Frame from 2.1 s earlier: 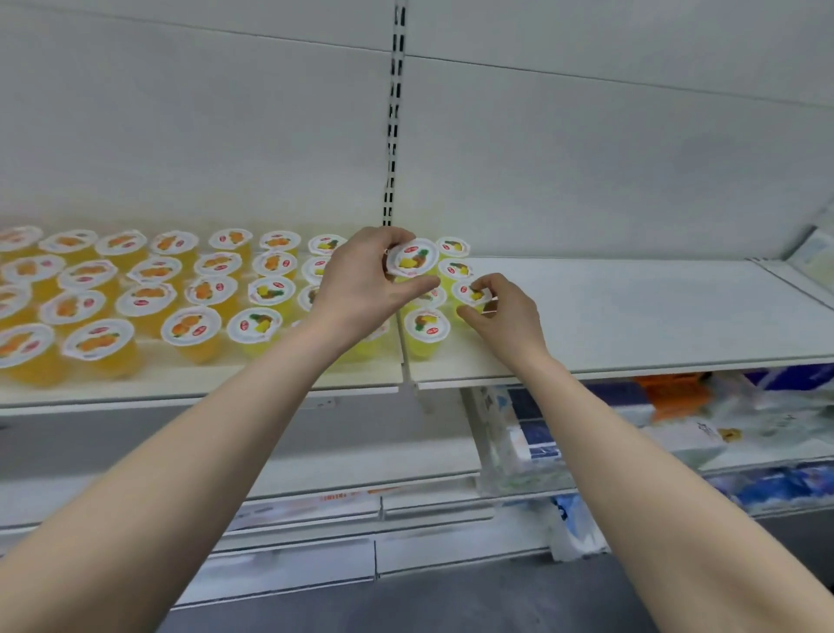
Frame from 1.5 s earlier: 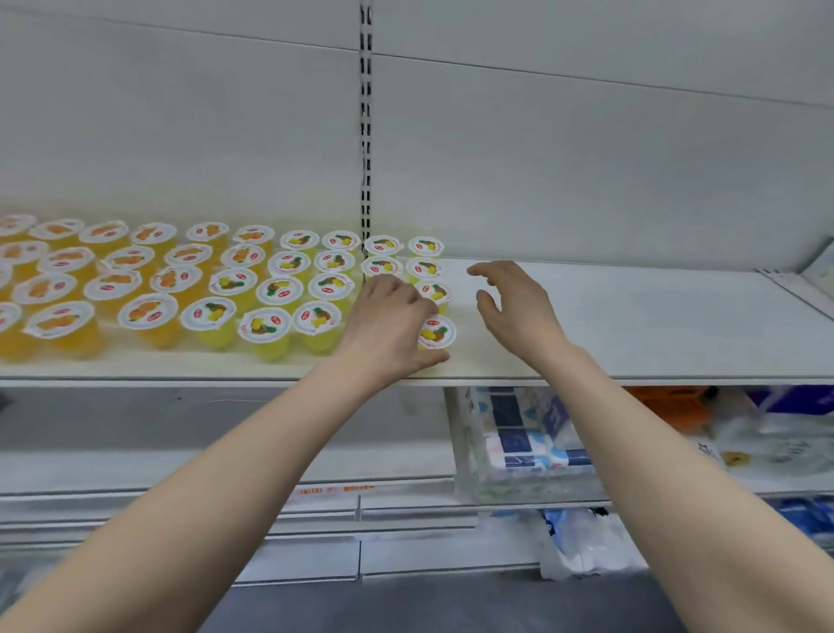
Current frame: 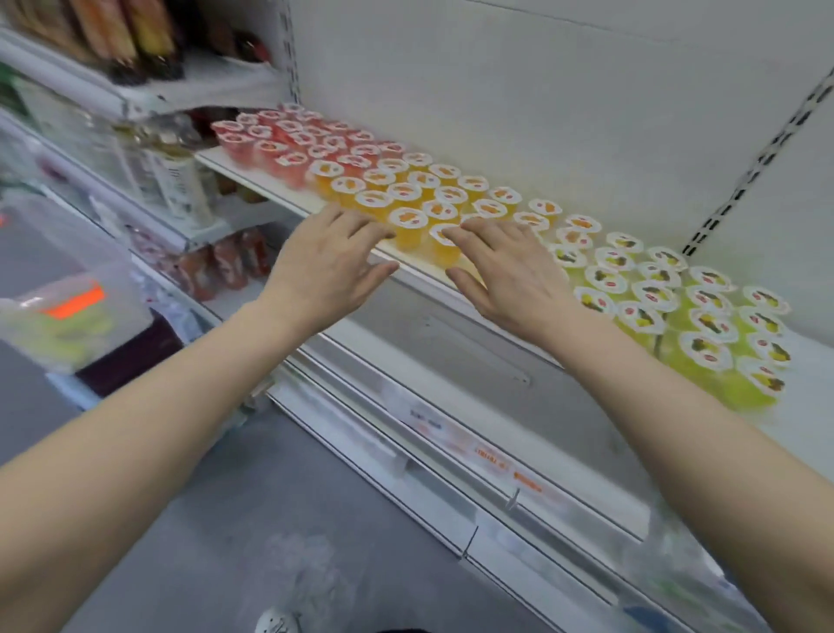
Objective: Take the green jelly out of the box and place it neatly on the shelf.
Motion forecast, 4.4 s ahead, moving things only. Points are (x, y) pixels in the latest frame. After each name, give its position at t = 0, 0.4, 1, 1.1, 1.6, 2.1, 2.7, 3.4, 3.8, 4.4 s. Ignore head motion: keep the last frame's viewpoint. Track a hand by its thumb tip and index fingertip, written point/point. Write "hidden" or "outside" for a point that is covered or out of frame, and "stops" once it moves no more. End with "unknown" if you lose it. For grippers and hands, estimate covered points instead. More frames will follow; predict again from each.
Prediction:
green jelly cup: hidden hidden hidden (91, 321) (91, 321) (86, 321) (90, 299) (76, 290) (67, 286) (38, 222)
green jelly cup: hidden hidden hidden hidden hidden hidden (26, 274) (60, 292) (20, 259) (3, 230)
left hand: (395, 261)/(381, 233) (124, 237)/(117, 217) outside outside outside outside (10, 273)/(13, 261) (46, 292)/(54, 284) (15, 264)/(29, 249) outside/(6, 221)
right hand: (454, 268)/(457, 235) (191, 250)/(198, 221) (21, 238)/(28, 225) (9, 231)/(15, 221) (32, 264)/(39, 261) (77, 317)/(86, 306) (91, 289)/(91, 286) (100, 300)/(106, 297) (59, 283)/(61, 273) (20, 229)/(32, 216)

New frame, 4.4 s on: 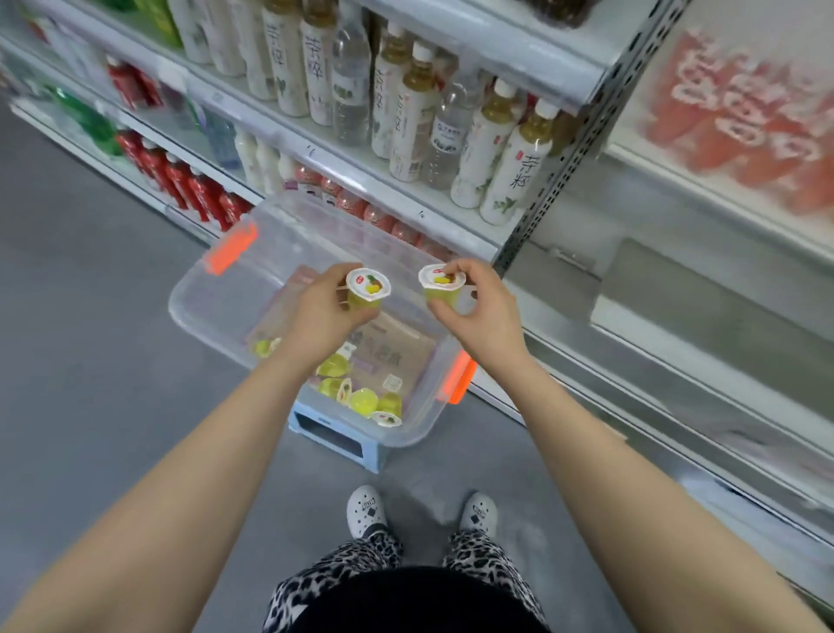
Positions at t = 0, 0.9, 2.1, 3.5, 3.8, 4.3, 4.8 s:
green jelly cup: (442, 283) outside outside outside outside outside outside
green jelly cup: (367, 288) outside outside outside outside outside outside
left hand: (375, 312)/(362, 270) outside outside outside outside outside outside
right hand: (433, 301)/(444, 278) outside outside outside outside outside outside

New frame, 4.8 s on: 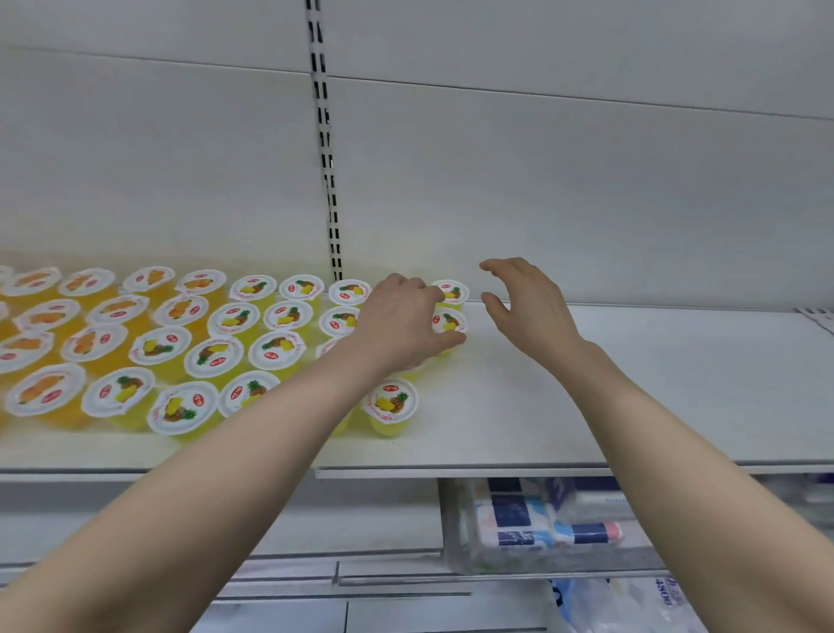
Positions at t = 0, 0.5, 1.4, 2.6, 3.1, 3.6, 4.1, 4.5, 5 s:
left hand: (464, 330)/(440, 295) (338, 301)/(323, 264) outside unknown
right hand: (491, 295)/(487, 266) (415, 296)/(415, 263) outside outside outside outside outside outside outside

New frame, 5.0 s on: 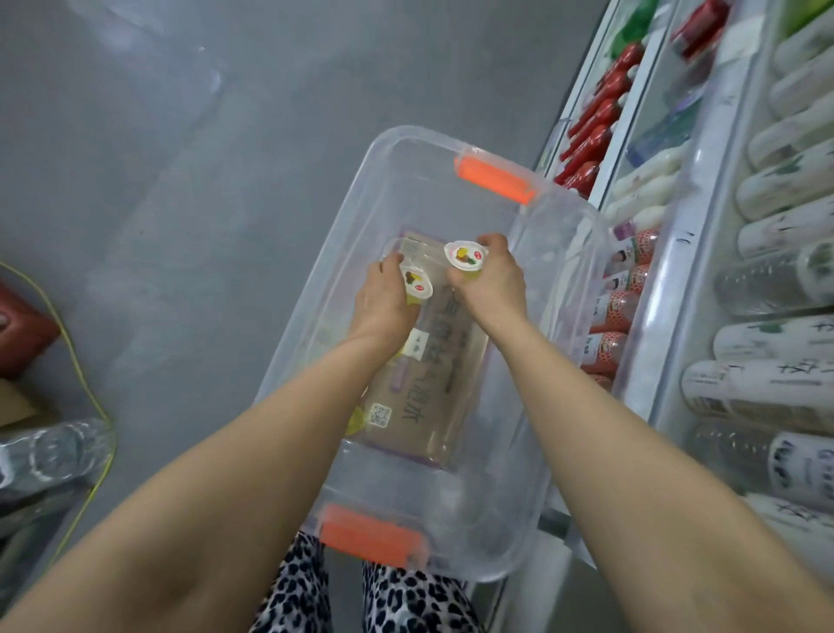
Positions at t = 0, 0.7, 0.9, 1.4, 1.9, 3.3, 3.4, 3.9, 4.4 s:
green jelly cup: (465, 258) (548, 489) outside hidden hidden hidden hidden hidden hidden
green jelly cup: (414, 285) (438, 390) (450, 500) outside hidden hidden hidden hidden hidden
left hand: (414, 301)/(397, 254) (425, 444)/(444, 379) (428, 573)/(469, 488) outside unknown
right hand: (451, 269)/(477, 242) (509, 466)/(582, 444) outside unknown

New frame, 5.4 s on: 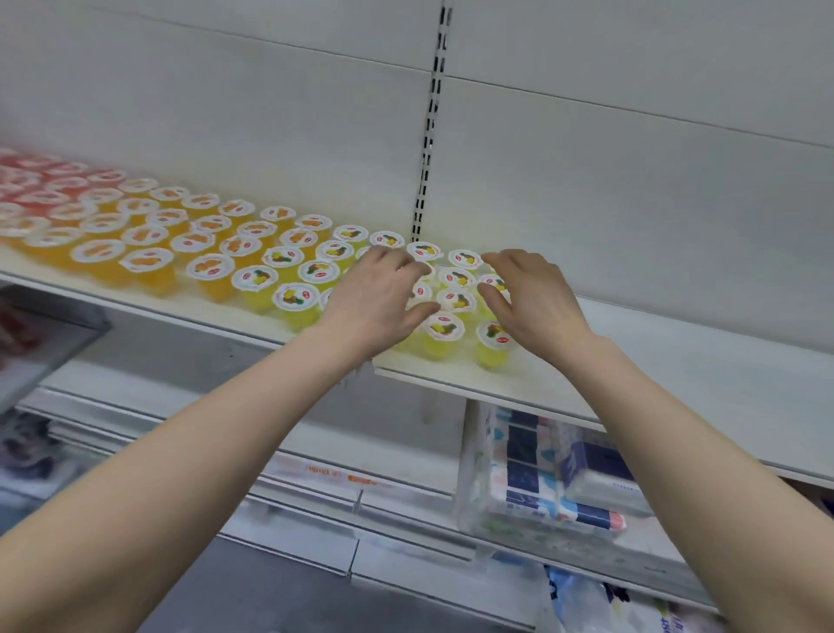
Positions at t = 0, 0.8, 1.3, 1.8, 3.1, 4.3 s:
left hand: (438, 303)/(425, 267) outside outside outside outside outside
right hand: (486, 286)/(489, 262) outside outside outside outside outside

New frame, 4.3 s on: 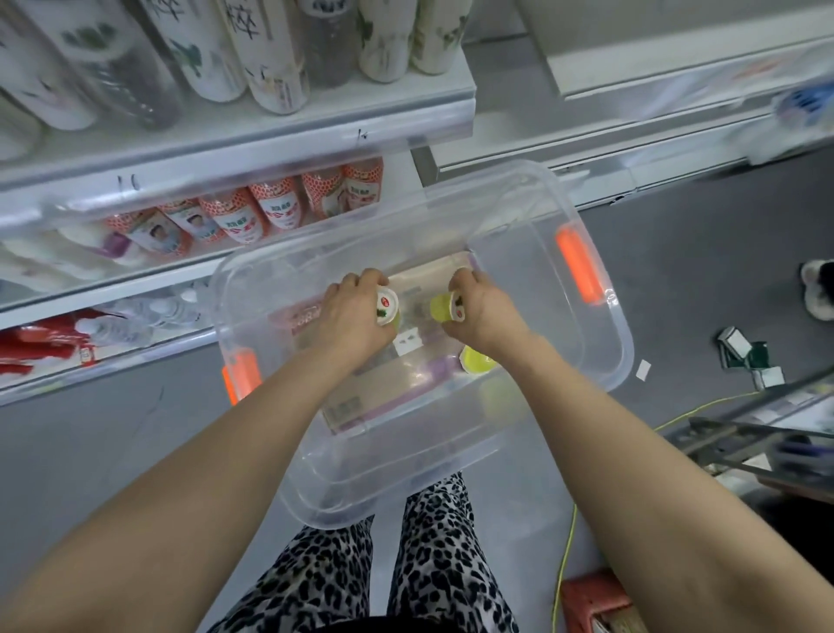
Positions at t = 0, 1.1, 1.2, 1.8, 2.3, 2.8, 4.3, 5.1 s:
green jelly cup: (447, 307) outside outside outside outside outside outside outside
green jelly cup: (384, 305) (811, 143) outside outside outside outside outside outside
left hand: (394, 321)/(382, 284) (805, 189)/(809, 123) outside outside outside outside outside outside
right hand: (449, 324)/(458, 292) outside outside outside outside outside outside outside

